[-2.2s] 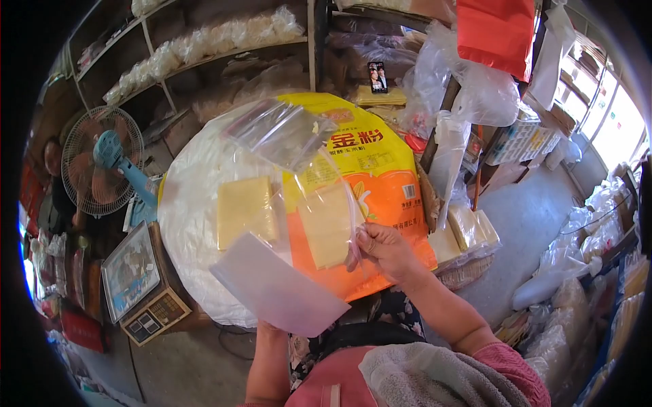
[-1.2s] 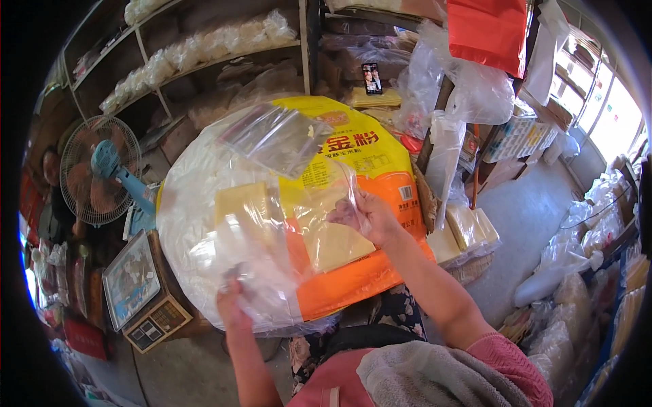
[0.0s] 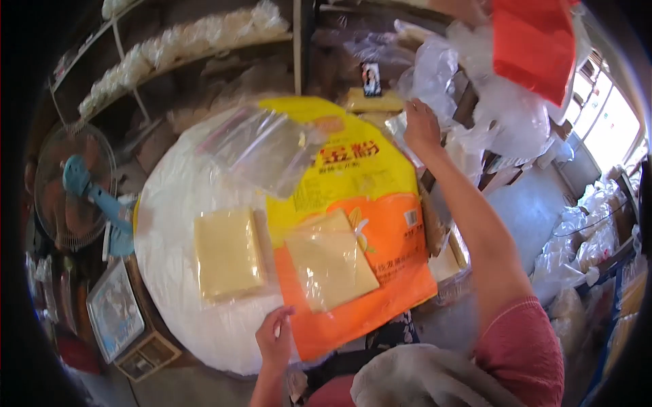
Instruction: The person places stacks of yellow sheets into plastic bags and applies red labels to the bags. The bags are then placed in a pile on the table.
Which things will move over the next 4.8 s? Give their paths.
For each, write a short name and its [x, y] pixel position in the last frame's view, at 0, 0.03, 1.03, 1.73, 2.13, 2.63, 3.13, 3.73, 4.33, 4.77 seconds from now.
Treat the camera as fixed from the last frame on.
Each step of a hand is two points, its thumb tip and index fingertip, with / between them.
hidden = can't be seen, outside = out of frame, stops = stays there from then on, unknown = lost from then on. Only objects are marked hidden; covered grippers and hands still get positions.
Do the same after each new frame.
bunch of clear zip bags: [403, 137] [397, 134] [417, 148] stops
single clear zip bag: [324, 267] [324, 267] [327, 263] [345, 315] [337, 346] [335, 352] [337, 366] [292, 266] [343, 302] [344, 332]
left hand: [288, 317]/[289, 306] [286, 318]/[287, 308] [252, 298]/[255, 273] [312, 304]/[306, 293] [344, 340]/[344, 345] [344, 347]/[342, 352] [313, 340]/[316, 350] [311, 312]/[309, 305] [365, 345]/[367, 336] [391, 379]/[396, 371]
right hand: [418, 120]/[418, 109] [410, 124]/[407, 113] [342, 245]/[344, 238] [375, 304]/[378, 306] [349, 349]/[353, 347] [347, 361]/[356, 356] [342, 324]/[341, 341] [365, 338]/[365, 331] [335, 314]/[339, 284] [275, 325]/[292, 273]

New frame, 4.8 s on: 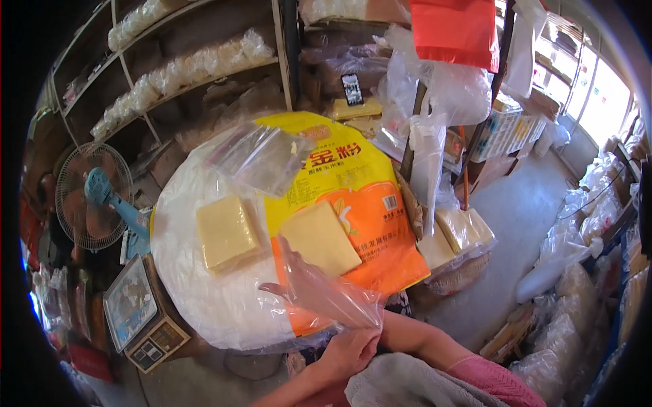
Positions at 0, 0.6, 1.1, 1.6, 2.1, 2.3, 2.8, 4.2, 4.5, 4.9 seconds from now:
single clear zip bag: [326, 293] [269, 282] [298, 284] [282, 270] [258, 280] [270, 274] [290, 280] [313, 266] [319, 267] [323, 264]
thin stack of yellow sheets: [320, 240] [321, 241] [351, 238] [353, 290] [332, 297] [328, 296] [330, 305] [333, 295] [331, 290] [339, 280]
left hand: [372, 338]/[374, 328] [288, 296]/[284, 291] [294, 288]/[289, 280] [306, 278]/[301, 269] [295, 268]/[296, 263] [296, 261]/[293, 256] [321, 284]/[321, 278] [321, 315]/[321, 303] [322, 307]/[318, 298] [316, 307]/[322, 300]
right hand: [268, 289]/[283, 246] [337, 239]/[352, 228] [364, 239]/[362, 219] [368, 296]/[363, 269] [351, 290]/[331, 269] [348, 285]/[323, 268] [343, 299]/[330, 261] [348, 278]/[346, 276] [367, 284]/[362, 291] [367, 304]/[357, 300]

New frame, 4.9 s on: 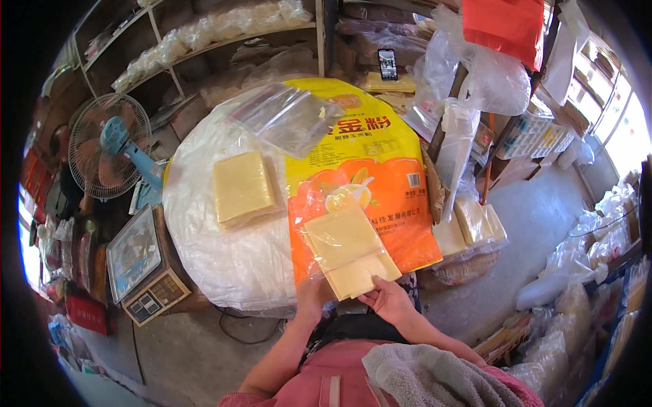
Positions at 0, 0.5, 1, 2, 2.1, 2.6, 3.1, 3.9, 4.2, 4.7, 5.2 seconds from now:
single clear zip bag: [336, 232] [334, 245] [327, 231] [310, 205] [310, 210] [295, 215] [291, 232] [290, 236] [293, 242] stops
thin stack of yellow sheets: [350, 251] [333, 236] [325, 219] [311, 222] [308, 226] [296, 227] [300, 240] [300, 243] [304, 246] stops
left hand: [322, 276]/[330, 270] [332, 304]/[338, 308] [308, 292]/[314, 297] [274, 170]/[283, 168] [275, 174]/[283, 171] [242, 200]/[247, 194] [299, 269]/[281, 233] [289, 262]/[283, 255] [290, 265]/[286, 256] [293, 267]/[290, 259] [294, 268]/[291, 261]
right hand: [376, 280]/[365, 274] [353, 260]/[352, 249] [352, 262]/[351, 256] [339, 211]/[335, 170] [335, 213]/[330, 166] [350, 207]/[354, 199] [327, 200]/[336, 191] [358, 208]/[362, 200] [364, 205]/[369, 198] [361, 209]/[365, 201] [348, 215]/[354, 208]

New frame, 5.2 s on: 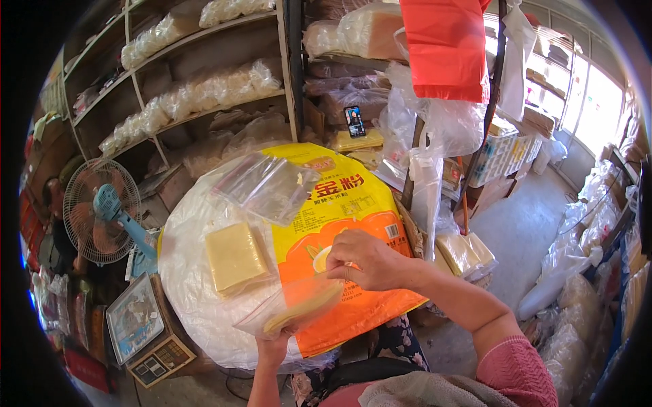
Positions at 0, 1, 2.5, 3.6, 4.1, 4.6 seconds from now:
single clear zip bag: [291, 304] [291, 317] [284, 330] [281, 336] [290, 328] [328, 302]
thin stack of yellow sheets: [303, 307] [300, 317] [292, 332] [286, 339] [292, 330] [320, 299]
left hand: [294, 326]/[290, 320] [299, 328]/[295, 319] [303, 331]/[300, 323] [307, 333]/[294, 313] [306, 328]/[293, 318] [282, 313]/[299, 303]
right hand: [333, 276]/[338, 269] [313, 299]/[316, 290] [290, 327]/[293, 317] [278, 336]/[281, 326] [282, 313]/[286, 307] [333, 382]/[324, 373]

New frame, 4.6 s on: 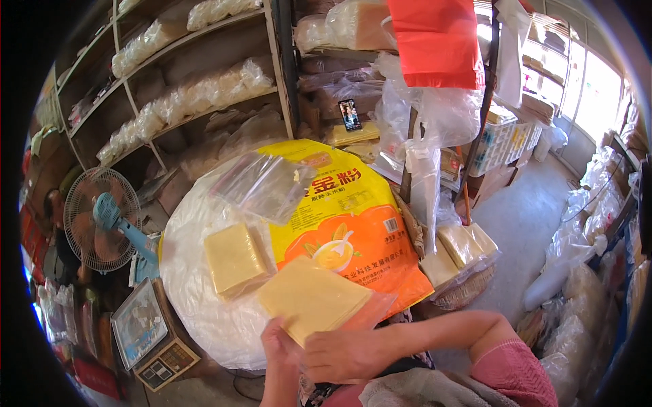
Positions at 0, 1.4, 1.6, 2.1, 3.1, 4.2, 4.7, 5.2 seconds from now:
single clear zip bag: [321, 303] [387, 136] [366, 144] [379, 140] stops
thin stack of yellow sheets: [313, 299] [386, 132] [366, 142] [379, 138] stops
thick bagged stack of yellow sheets: [439, 266] [439, 266] [439, 266] [439, 266] [437, 264] [282, 234] [273, 225] [273, 224]
left hand: [280, 313]/[297, 302] [314, 294]/[311, 287] [311, 296]/[311, 292] [307, 293]/[307, 283] [307, 297]/[308, 286] [267, 293]/[266, 284] [255, 281]/[255, 274] [271, 269]/[263, 251]
right hand: [330, 382]/[320, 374] [388, 146]/[388, 144] [369, 157]/[370, 154] [427, 277]/[423, 274] [449, 275]/[447, 283] [291, 252]/[293, 261] [279, 247]/[279, 255] [352, 274]/[351, 283]

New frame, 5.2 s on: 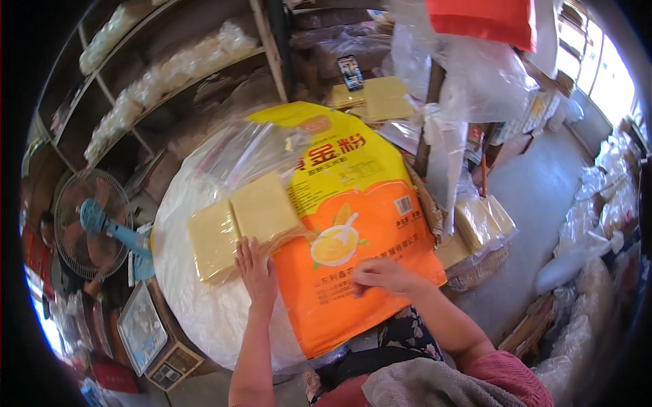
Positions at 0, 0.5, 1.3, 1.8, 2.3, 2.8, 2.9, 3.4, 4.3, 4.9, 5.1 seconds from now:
thick bagged stack of yellow sheets: [451, 250] [450, 246] [461, 262] [472, 236] [319, 181] stops
thick bagged stack of yellow sheets: [477, 224] [477, 224] [477, 224] [477, 224] [477, 224] [477, 224] [477, 224] [473, 227] [453, 231] [374, 159] [372, 160]
right hand: [360, 274]/[358, 282] [456, 268]/[454, 275] [476, 261]/[475, 270] [526, 243]/[525, 241] [321, 197]/[321, 212] [399, 269]/[396, 278] [439, 271]/[434, 278] [479, 245]/[474, 257] [521, 212]/[514, 200] [374, 183]/[373, 196] [368, 187]/[370, 200]

